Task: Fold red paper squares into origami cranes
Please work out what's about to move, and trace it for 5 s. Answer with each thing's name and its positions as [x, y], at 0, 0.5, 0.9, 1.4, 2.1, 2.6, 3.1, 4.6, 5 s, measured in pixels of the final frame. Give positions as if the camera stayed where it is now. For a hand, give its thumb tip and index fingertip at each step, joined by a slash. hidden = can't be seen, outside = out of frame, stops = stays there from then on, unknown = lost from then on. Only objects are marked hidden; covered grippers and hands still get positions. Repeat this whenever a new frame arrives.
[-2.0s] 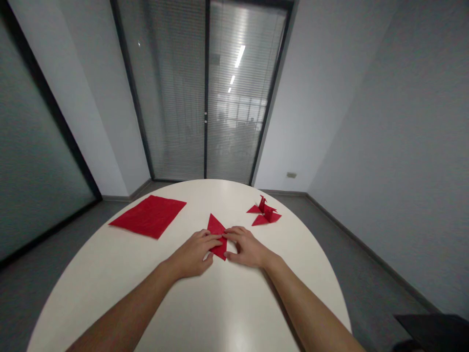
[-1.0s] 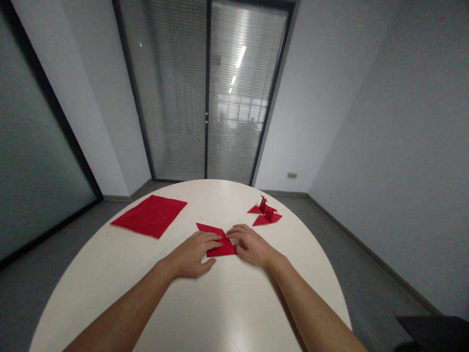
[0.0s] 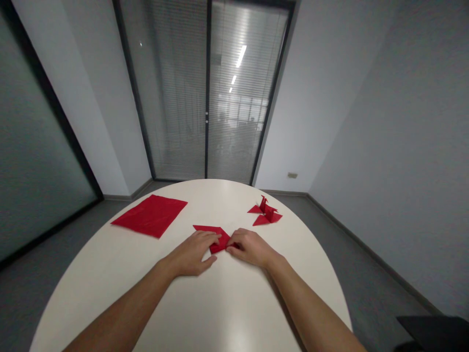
left hand: [214, 258]/[222, 241] [215, 240]/[220, 239] [211, 242]/[221, 237] [213, 244]/[222, 242] [219, 248]/[220, 238] [222, 256]/[222, 241] [219, 254]/[222, 240] [221, 258]/[228, 251] [223, 261]/[228, 256]
right hand: [229, 248]/[226, 250] [232, 244]/[231, 246] [233, 244]/[224, 240] [236, 247]/[227, 248] [229, 249]/[218, 245] [225, 255]/[218, 241] [226, 255]/[218, 240] [226, 240]/[225, 240] [229, 235]/[224, 235]

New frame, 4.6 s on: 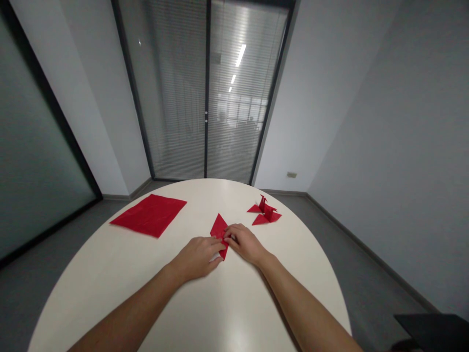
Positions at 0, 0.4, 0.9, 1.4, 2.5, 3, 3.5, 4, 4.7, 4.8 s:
left hand: [221, 257]/[228, 251] [222, 261]/[228, 256] [222, 264]/[229, 254] [221, 264]/[228, 254] [217, 247]/[222, 232] [214, 242]/[222, 227] [216, 240]/[221, 225] [213, 236]/[216, 234] [211, 235]/[214, 236] [211, 234]/[213, 237]
right hand: [226, 240]/[225, 240] [229, 234]/[223, 235] [234, 231]/[228, 228] [230, 237]/[223, 235] [226, 241]/[222, 233] [227, 239]/[226, 232] [233, 244]/[229, 236] [235, 241]/[232, 239] [233, 239]/[234, 236] [232, 236]/[233, 236]

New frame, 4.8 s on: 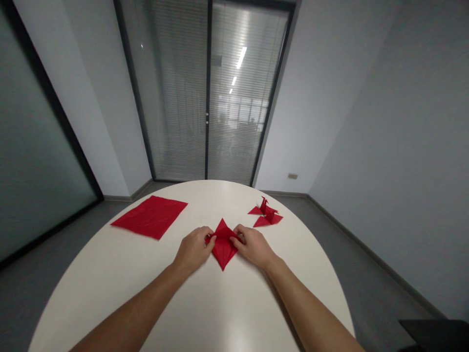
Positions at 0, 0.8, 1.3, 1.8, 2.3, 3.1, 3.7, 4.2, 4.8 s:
left hand: [212, 236]/[214, 239] [214, 236]/[213, 233] [214, 234]/[215, 231] [221, 244]/[217, 228] [221, 251]/[229, 235] [212, 241]/[214, 245] [213, 243]/[217, 245] [219, 243]/[223, 241] [220, 249]/[231, 246]
right hand: [233, 239]/[234, 238] [234, 230]/[230, 232] [232, 239]/[230, 228] [229, 243]/[232, 241] [233, 245]/[231, 220] [236, 233]/[233, 236] [236, 239]/[233, 239] [238, 238]/[230, 236] [234, 242]/[226, 236]

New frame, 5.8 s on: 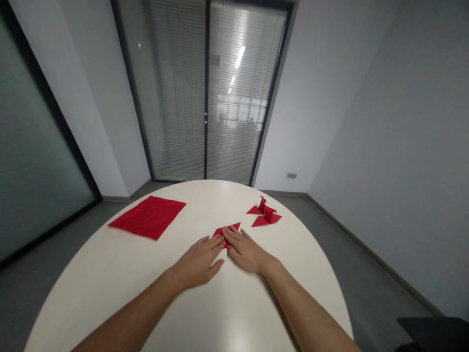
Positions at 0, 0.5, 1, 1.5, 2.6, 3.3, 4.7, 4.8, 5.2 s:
left hand: [221, 261]/[229, 243] [220, 258]/[229, 245] [214, 247]/[221, 246] [213, 244]/[219, 244] [211, 241]/[218, 238] [213, 246]/[222, 244] unknown
right hand: [229, 248]/[223, 230] [229, 243]/[232, 226] [227, 246]/[228, 227] [227, 246]/[225, 232] [230, 239]/[227, 238] [226, 246]/[220, 244] [218, 252]/[223, 230] [218, 252]/[223, 230] [224, 240]/[223, 242]

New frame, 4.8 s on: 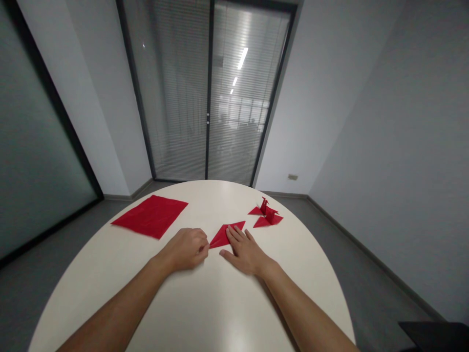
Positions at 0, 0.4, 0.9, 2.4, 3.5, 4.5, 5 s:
left hand: [207, 241]/[204, 249] [210, 239]/[213, 241] [208, 241]/[213, 241] [208, 248]/[211, 250] [210, 242]/[207, 245] [215, 247]/[220, 246] [213, 247]/[219, 247]
right hand: [221, 251]/[226, 230] [227, 240]/[225, 242] [230, 242]/[223, 232] [226, 247]/[219, 245] [232, 243]/[229, 242] [229, 247]/[222, 245] [231, 251]/[225, 248]

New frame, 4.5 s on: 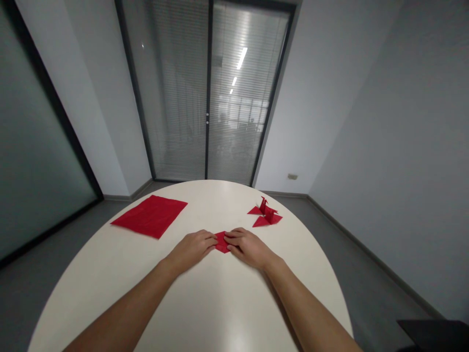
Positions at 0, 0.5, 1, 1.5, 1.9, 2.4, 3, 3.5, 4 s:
left hand: [214, 246]/[219, 245] [212, 246]/[218, 246] [215, 245]/[219, 244] [215, 243]/[217, 245] [213, 240]/[216, 242] [213, 236]/[217, 236] [215, 237]/[214, 245] [212, 241]/[211, 245] [216, 245]/[223, 244]
right hand: [228, 246]/[221, 244] [230, 250]/[224, 248] [226, 249]/[227, 249] [226, 251]/[229, 247] [227, 249]/[223, 242] [232, 237]/[226, 234] [231, 240]/[234, 243] [230, 241]/[226, 233] [228, 241]/[221, 237]

